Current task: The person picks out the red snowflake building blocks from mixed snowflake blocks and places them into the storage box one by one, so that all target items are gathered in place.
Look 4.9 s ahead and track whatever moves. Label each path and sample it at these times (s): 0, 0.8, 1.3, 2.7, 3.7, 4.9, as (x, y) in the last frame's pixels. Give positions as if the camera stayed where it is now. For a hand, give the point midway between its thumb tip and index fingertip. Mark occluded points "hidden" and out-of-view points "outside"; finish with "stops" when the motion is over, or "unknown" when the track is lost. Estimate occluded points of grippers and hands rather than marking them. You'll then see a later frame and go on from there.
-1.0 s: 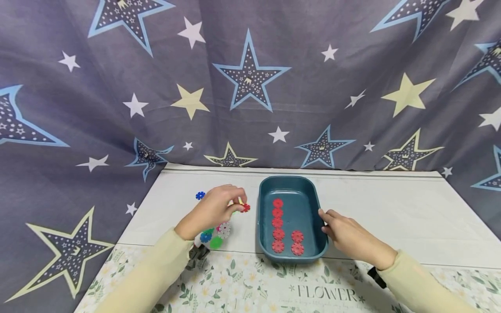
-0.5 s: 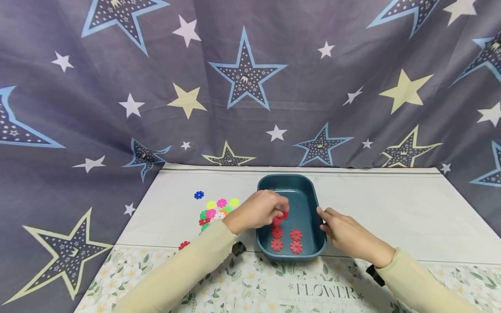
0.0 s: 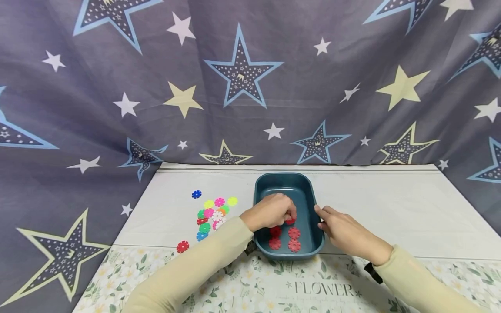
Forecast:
red snowflake block: (202, 221) (202, 221) (202, 221) (202, 220) (202, 222) (279, 185)
left hand: (286, 217) (283, 223) (283, 233) (197, 219) (198, 219) (275, 183)

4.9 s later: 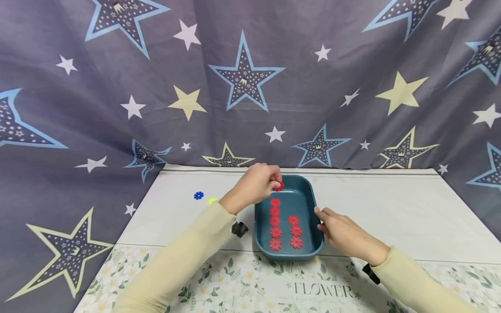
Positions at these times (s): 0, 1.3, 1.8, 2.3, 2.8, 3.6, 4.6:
red snowflake block: (279, 186) (292, 211) stops
red snowflake block: (185, 246) (185, 246) (185, 246) (185, 246) (186, 245) (182, 248) (206, 216)
left hand: (276, 184) (289, 204) (284, 198) (217, 218) (185, 247) (179, 251) (204, 216)

